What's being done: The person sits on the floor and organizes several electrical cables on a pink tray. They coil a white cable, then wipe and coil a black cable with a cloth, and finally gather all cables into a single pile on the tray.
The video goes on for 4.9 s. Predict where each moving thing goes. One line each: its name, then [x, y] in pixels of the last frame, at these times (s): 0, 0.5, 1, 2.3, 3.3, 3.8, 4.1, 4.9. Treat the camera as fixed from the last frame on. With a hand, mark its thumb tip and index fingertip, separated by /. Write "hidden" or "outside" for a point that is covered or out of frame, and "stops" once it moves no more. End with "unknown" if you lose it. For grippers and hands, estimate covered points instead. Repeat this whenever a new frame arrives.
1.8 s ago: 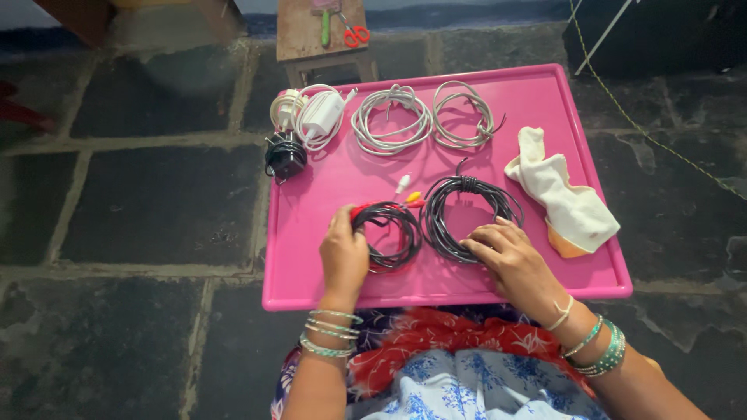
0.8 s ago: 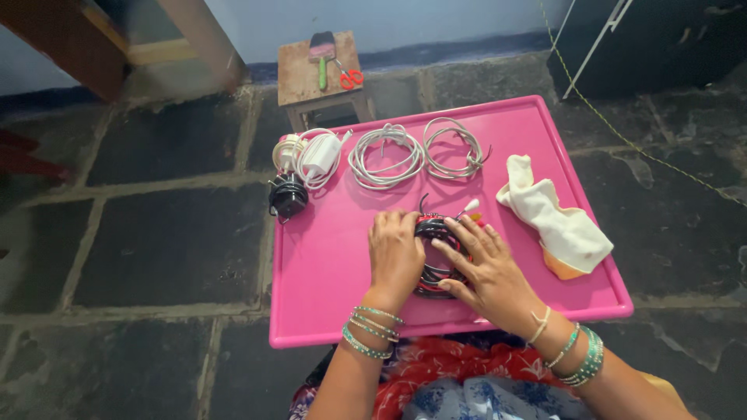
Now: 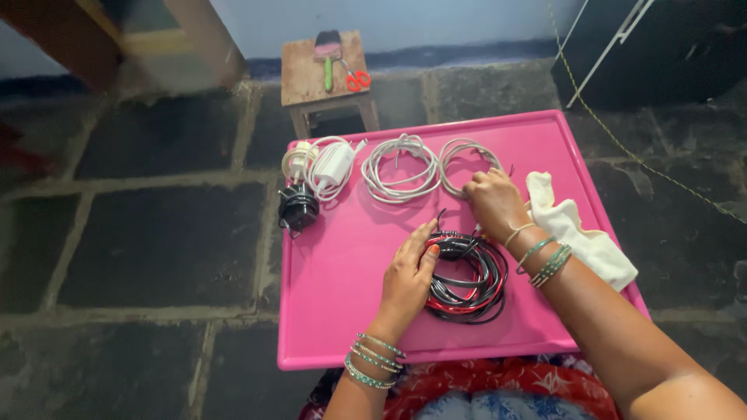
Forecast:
grey cable coil: [469, 168] [457, 250] [469, 277] [461, 278] hidden hidden hidden hidden
white cable coil: [400, 169] [400, 169] [400, 169] [420, 154] [480, 278] [461, 276] [459, 278] [467, 278]
left hand: [435, 248]/[433, 221] [425, 250]/[420, 227] [457, 289]/[453, 254] [445, 292]/[434, 250] [454, 276]/[452, 239] [439, 273]/[440, 239] [438, 274]/[439, 240] [316, 215]/[263, 192]
right hand: [470, 197]/[470, 196] [508, 274]/[495, 264] [507, 298]/[486, 290] [443, 164]/[435, 148] [512, 329]/[488, 297] [467, 281]/[462, 237] [465, 283]/[461, 241] [501, 264]/[495, 241]

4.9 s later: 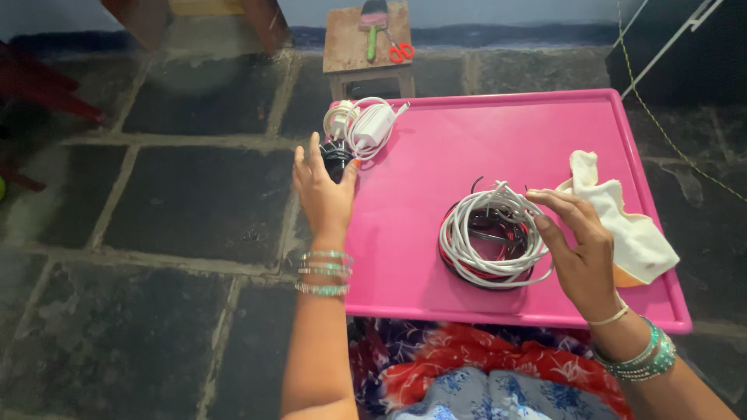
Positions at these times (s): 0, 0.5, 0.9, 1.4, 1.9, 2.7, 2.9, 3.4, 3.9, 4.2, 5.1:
black power adapter: [336, 160] [335, 158] [500, 197] [519, 217] [502, 230] stops
cream charger with wrapped cord: [340, 119] [340, 119] [340, 119] [340, 119] [340, 119] [327, 109] [312, 90] [480, 201] [470, 215] [470, 214] [466, 208]
white charger with cable: [372, 126] [372, 126] [372, 126] [372, 126] [372, 126] [372, 126] [372, 126] [372, 126] [372, 126] [372, 126] [363, 111]
left hand: [358, 163]/[312, 134] [355, 165]/[325, 130] [524, 220]/[492, 146] [518, 229]/[510, 182] [392, 152]/[381, 118] [321, 119]/[325, 91] [320, 111]/[307, 70] [475, 225]/[471, 169] [469, 232]/[454, 175] [449, 208]/[431, 163] [377, 121]/[351, 90]
right hand: [538, 218]/[535, 195] [544, 217]/[538, 201] [559, 216]/[553, 195] [530, 231]/[527, 195] [519, 227]/[515, 193] [553, 197]/[542, 181] [558, 198]/[544, 183] [561, 200]/[548, 171] [477, 224]/[471, 186] stops

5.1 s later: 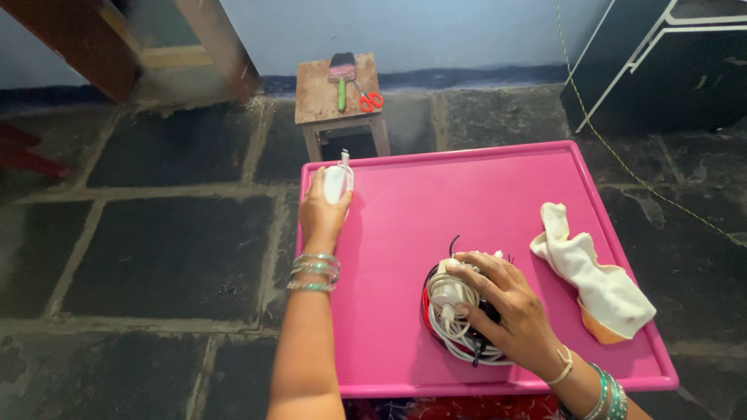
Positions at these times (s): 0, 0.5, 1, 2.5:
white charger with cable: [337, 183] [449, 279] [498, 266] [483, 268]
red and purple floral cloth: [502, 409] [502, 409] [502, 409] outside
left hand: [353, 192]/[324, 164] [475, 300]/[444, 242] [515, 299]/[480, 240] [508, 297]/[473, 237]
right hand: [462, 308]/[453, 265] [461, 308]/[499, 239] [553, 356]/[549, 327] outside

